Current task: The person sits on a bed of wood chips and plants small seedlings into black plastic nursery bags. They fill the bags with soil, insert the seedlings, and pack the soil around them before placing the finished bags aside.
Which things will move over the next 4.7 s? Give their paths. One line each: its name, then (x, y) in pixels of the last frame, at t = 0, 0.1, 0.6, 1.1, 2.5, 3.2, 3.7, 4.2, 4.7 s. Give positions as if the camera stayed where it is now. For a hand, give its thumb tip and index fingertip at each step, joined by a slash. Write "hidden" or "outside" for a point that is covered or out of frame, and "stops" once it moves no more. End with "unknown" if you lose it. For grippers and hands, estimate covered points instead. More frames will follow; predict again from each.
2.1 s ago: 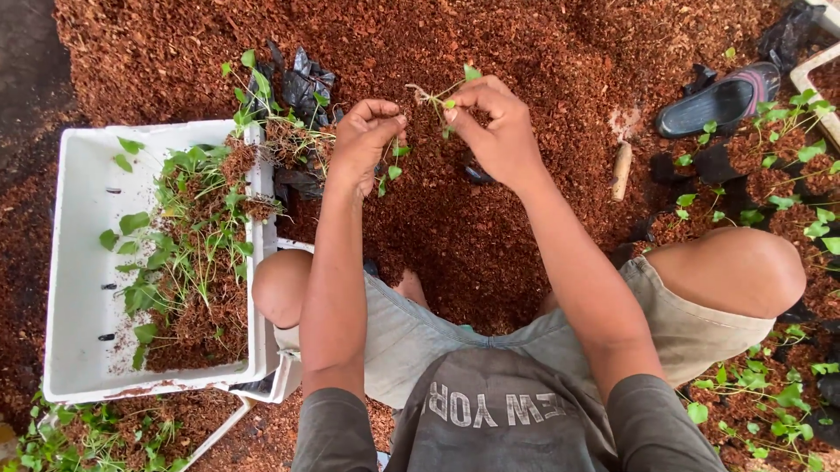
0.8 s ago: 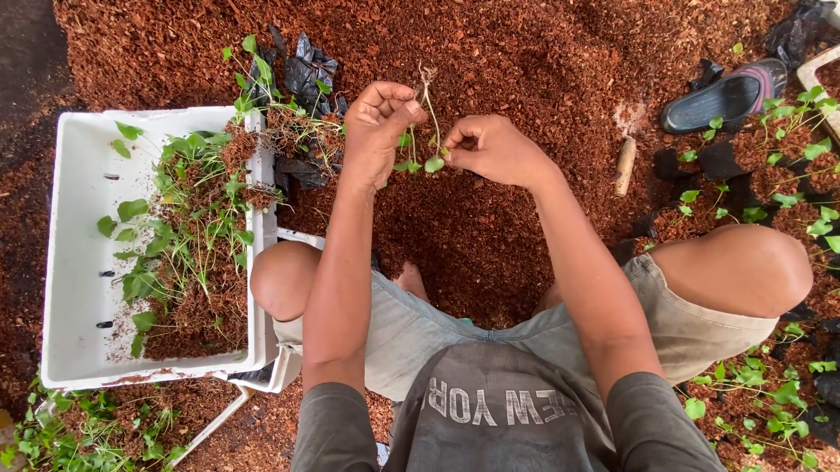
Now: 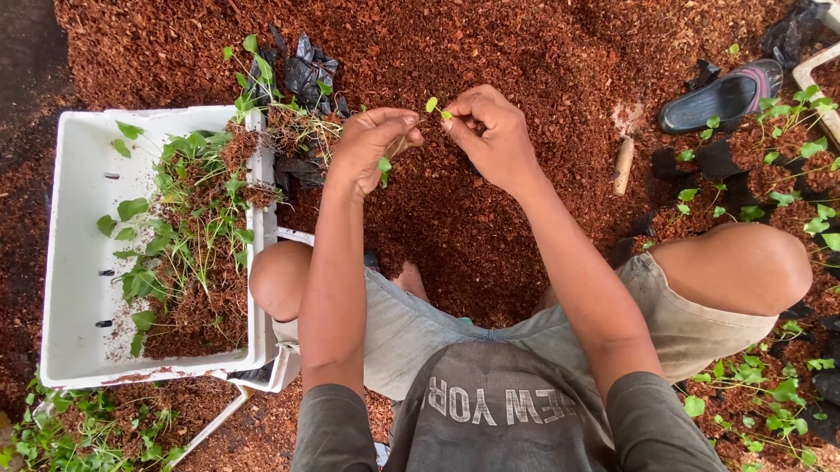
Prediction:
small seedling with yellow-green leaves: (437, 111) (434, 115) (421, 132) (442, 105) (446, 111) (502, 141) (493, 137) (494, 138) (499, 148)
thin seedling with green leaves: (385, 165) (391, 167) (397, 168) (362, 189) stops
left hand: (414, 123)/(415, 115) (419, 123)/(422, 116) (424, 138)/(426, 114) (443, 140)/(442, 120) (450, 126)/(452, 122) (487, 147)/(490, 145) (483, 147)/(482, 148) (483, 151)/(484, 148) (488, 158)/(487, 151)
right hand: (448, 124)/(445, 116) (446, 127)/(443, 117) (437, 140)/(432, 139) (453, 118)/(453, 113) (469, 126)/(455, 117) (523, 202)/(531, 174) (524, 159)/(522, 147) (504, 180)/(494, 165) (524, 164)/(524, 138)

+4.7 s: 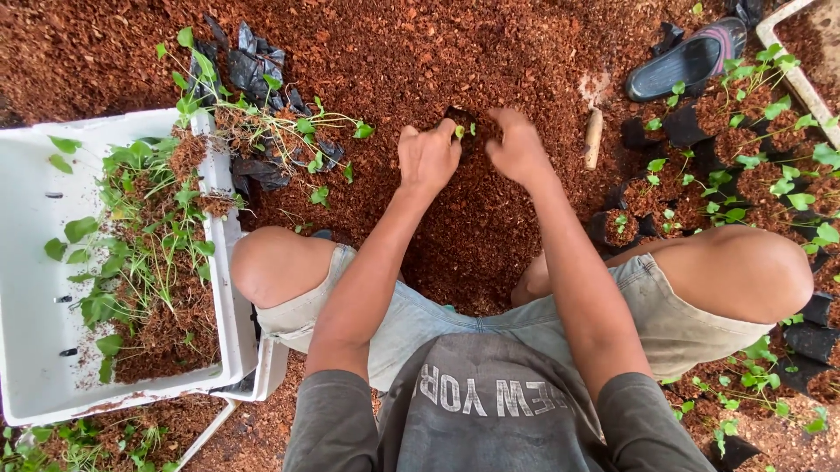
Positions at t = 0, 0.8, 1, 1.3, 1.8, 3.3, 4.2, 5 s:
small seedling with yellow-green leaves: (463, 131) (474, 157) (472, 158) (465, 145) (452, 120) (447, 128) stops
black plastic nursery bag: (459, 128) (445, 128) (441, 132) (432, 130) (456, 139) stops
left hand: (452, 142)/(452, 135) (450, 145)/(456, 151) (463, 148)/(455, 157) (445, 146)/(450, 151) (445, 132)/(446, 129) (448, 141)/(448, 127) (453, 140)/(455, 116) (445, 134)/(436, 131)
right hand: (489, 146)/(488, 119) (463, 129)/(443, 122) (447, 111)/(443, 126) (434, 98)/(430, 107) (475, 187)/(480, 165) (477, 143)/(471, 130) (476, 137)/(465, 117) (465, 140)/(468, 140)

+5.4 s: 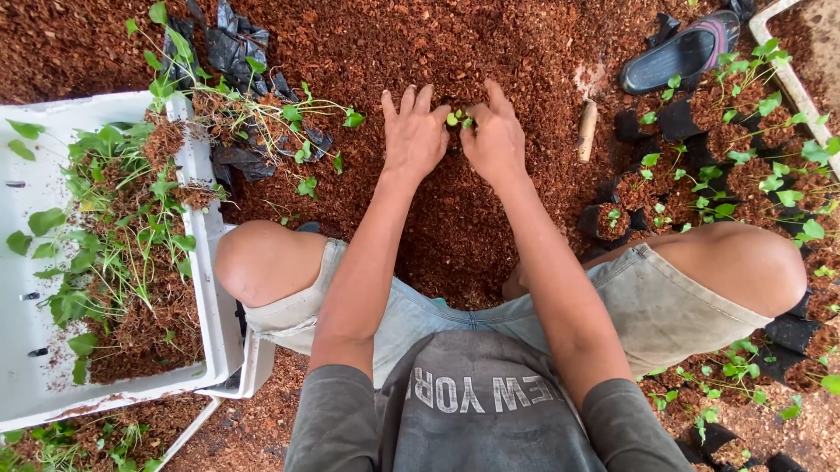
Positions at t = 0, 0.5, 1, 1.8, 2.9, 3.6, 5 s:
left hand: (441, 136)/(446, 113) (439, 133)/(444, 112) (454, 124)/(451, 117) (449, 124)/(451, 118) (442, 135)/(425, 89) (464, 127)/(453, 110) (449, 135)/(444, 130)
right hand: (466, 135)/(467, 117) (469, 119)/(464, 107) (503, 171)/(498, 153) (464, 134)/(459, 121) (451, 160)/(468, 119) (458, 158)/(478, 132) (467, 137)/(459, 124)

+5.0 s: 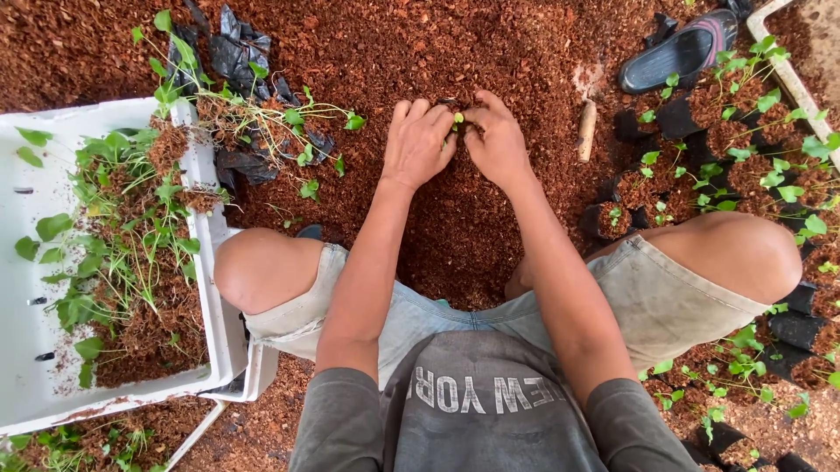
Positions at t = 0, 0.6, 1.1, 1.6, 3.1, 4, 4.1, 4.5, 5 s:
left hand: (452, 134)/(448, 129) (447, 132)/(439, 98) (436, 130)/(439, 94) (440, 130)/(444, 100) (441, 131)/(436, 112) (447, 133)/(441, 118) (454, 129)/(441, 115) (446, 137)/(438, 112) (447, 138)/(440, 97)
right hand: (471, 135)/(463, 123) (490, 119)/(483, 97) (484, 162)/(486, 150) (475, 125)/(471, 98) (461, 135)/(464, 122) (491, 129)/(486, 118) (476, 152)/(479, 133) (493, 147)/(487, 133) (469, 121)/(449, 99)

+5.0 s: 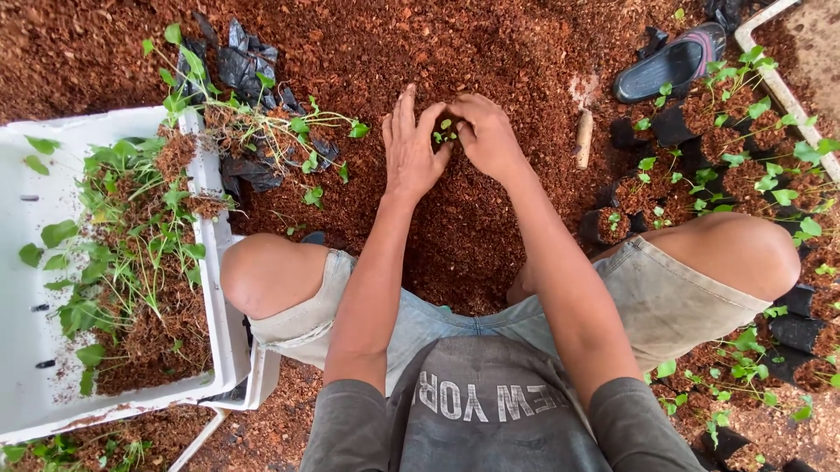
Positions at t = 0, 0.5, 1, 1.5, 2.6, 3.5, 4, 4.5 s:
small seedling with yellow-green leaves: (445, 131) (445, 131) (445, 131) (445, 131) (504, 90) outside (818, 262) hidden
black plastic nursery bag: (448, 136) (448, 136) (448, 136) (448, 136) (496, 108) outside (786, 278) (766, 251)
left hand: (446, 146)/(439, 106) (444, 143)/(443, 130) (440, 146)/(443, 128) (443, 147)/(450, 121) (463, 137)/(462, 99) (458, 160)/(462, 145) (456, 162)/(461, 152) (437, 147)/(443, 129)
right hand: (467, 129)/(448, 108) (468, 144)/(466, 134) (475, 139)/(470, 126) (471, 141)/(467, 126) (531, 118)/(520, 119) outside (771, 293)/(763, 301) (788, 305)/(781, 301)

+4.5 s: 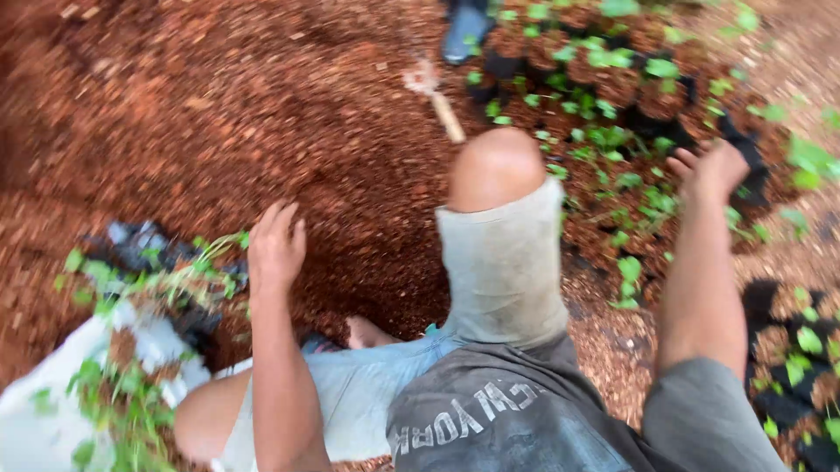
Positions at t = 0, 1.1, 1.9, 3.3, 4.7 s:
black plastic nursery bag: hidden (124, 251) (168, 206) (239, 211) (271, 211)
left hand: (298, 222)/(294, 205) (181, 236)/(168, 236) (168, 212)/(148, 203) (219, 213)/(231, 216) (264, 224)/(259, 219)
right hand: (711, 142)/(704, 142) (299, 175)/(300, 168) (219, 202)/(210, 179) (258, 212)/(225, 200) (286, 193)/(285, 192)

